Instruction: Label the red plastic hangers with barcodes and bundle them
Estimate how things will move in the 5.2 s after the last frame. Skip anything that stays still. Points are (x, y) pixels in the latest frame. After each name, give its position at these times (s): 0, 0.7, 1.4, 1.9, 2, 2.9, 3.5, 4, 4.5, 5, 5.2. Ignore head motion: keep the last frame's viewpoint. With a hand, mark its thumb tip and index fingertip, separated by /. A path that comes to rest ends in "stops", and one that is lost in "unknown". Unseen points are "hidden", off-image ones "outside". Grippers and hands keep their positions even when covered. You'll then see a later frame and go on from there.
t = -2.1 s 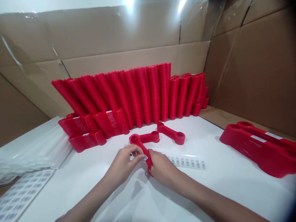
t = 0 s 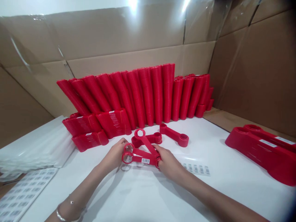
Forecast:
bunch of red plastic hangers: (145, 154) (144, 153) (136, 180) (140, 179) (140, 178) (149, 158) (148, 160) (145, 153) (145, 159) (145, 158) (146, 157)
right hand: (160, 162)/(149, 154) (159, 162)/(146, 153) (154, 191)/(141, 190) (155, 193)/(142, 191) (155, 191)/(143, 188) (162, 169)/(153, 165) (162, 174)/(152, 169) (162, 163)/(151, 156) (163, 165)/(151, 159) (163, 165)/(149, 157) (163, 166)/(149, 157)

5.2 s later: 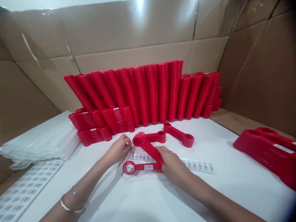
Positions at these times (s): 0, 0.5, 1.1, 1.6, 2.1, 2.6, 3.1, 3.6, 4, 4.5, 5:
bunch of red plastic hangers: (149, 155) (150, 151) (150, 154) (151, 157) (149, 159) (150, 152) (152, 153) (150, 153) (153, 150) (152, 150) (153, 153)
left hand: (130, 145)/(132, 147) (146, 151)/(147, 156) (149, 152)/(149, 156) (147, 150)/(146, 154) (144, 145)/(141, 135) (136, 141)/(138, 140) (134, 148)/(140, 146) (140, 176)/(147, 169) (139, 164)/(143, 162) (140, 164)/(139, 164) (142, 169)/(144, 165)
right hand: (166, 165)/(152, 155) (163, 163)/(150, 152) (164, 166)/(151, 157) (165, 171)/(150, 161) (165, 172)/(149, 161) (167, 162)/(152, 150) (169, 159)/(153, 143) (165, 163)/(149, 150) (167, 160)/(157, 153) (167, 159)/(156, 151) (164, 158)/(153, 149)

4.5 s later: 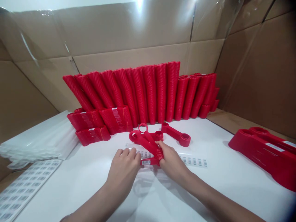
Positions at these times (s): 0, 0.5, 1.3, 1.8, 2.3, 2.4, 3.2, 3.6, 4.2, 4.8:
bunch of red plastic hangers: (150, 149) (150, 152) (148, 165) (146, 170) (149, 166) (150, 166) (149, 175) (149, 174) (149, 171) (151, 151)
left hand: (138, 163)/(136, 163) (139, 168)/(141, 164) (132, 136)/(129, 131) (126, 137)/(129, 133) (124, 140)/(128, 137) (125, 144)/(130, 143) (145, 150)/(144, 152) (145, 150)/(145, 154) (130, 135)/(133, 133) (145, 166)/(147, 163)
right hand: (164, 158)/(154, 150) (161, 157)/(150, 148) (157, 161)/(147, 154) (151, 174)/(144, 175) (157, 163)/(149, 160) (159, 162)/(150, 159) (159, 168)/(150, 165) (160, 169)/(150, 165) (158, 167)/(145, 161) (165, 154)/(151, 141)

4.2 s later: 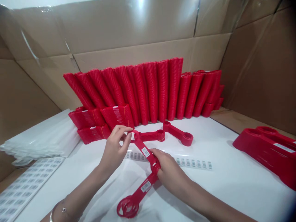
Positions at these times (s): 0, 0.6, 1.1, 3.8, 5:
bunch of red plastic hangers: (150, 170) (152, 151) (148, 157) (148, 173) (159, 170)
strip of barcode labels: (178, 161) (178, 161) (178, 161) (134, 161) (133, 161)
left hand: (130, 134)/(134, 131) (146, 165)/(148, 162) (145, 168)/(144, 163) unknown
right hand: (159, 167)/(146, 160) (167, 153)/(152, 140) (163, 162)/(149, 154) (160, 170)/(149, 169) (162, 165)/(158, 168)

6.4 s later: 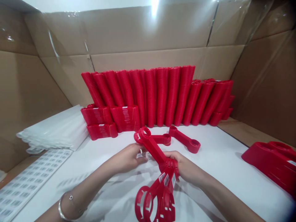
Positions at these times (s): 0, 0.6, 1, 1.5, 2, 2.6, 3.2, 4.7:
strip of barcode labels: (143, 156) (98, 168) (98, 175) (104, 169) (106, 170) (107, 169) (104, 170) (100, 170)
right hand: (164, 168)/(156, 168) (161, 171)/(149, 164) (164, 169)/(154, 166) (175, 170)/(167, 169) (175, 171)/(166, 170) (174, 170)/(167, 171) (174, 171)/(166, 171) (172, 172)/(157, 165)

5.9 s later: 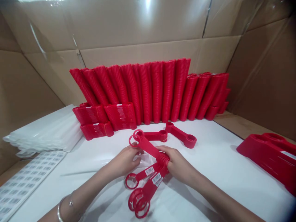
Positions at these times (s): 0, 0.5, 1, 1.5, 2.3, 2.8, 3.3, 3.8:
strip of barcode labels: (97, 170) (96, 171) (140, 159) (128, 162) (113, 146) (114, 144) stops
left hand: (139, 158)/(144, 156) (142, 153)/(144, 155) (136, 162)/(137, 160) unknown
right hand: (168, 164)/(150, 153) (162, 163)/(150, 157) (163, 166)/(151, 161) (163, 168)/(150, 161) (163, 165)/(150, 160) (167, 161)/(154, 156) (170, 164)/(155, 156) (170, 162)/(155, 156)

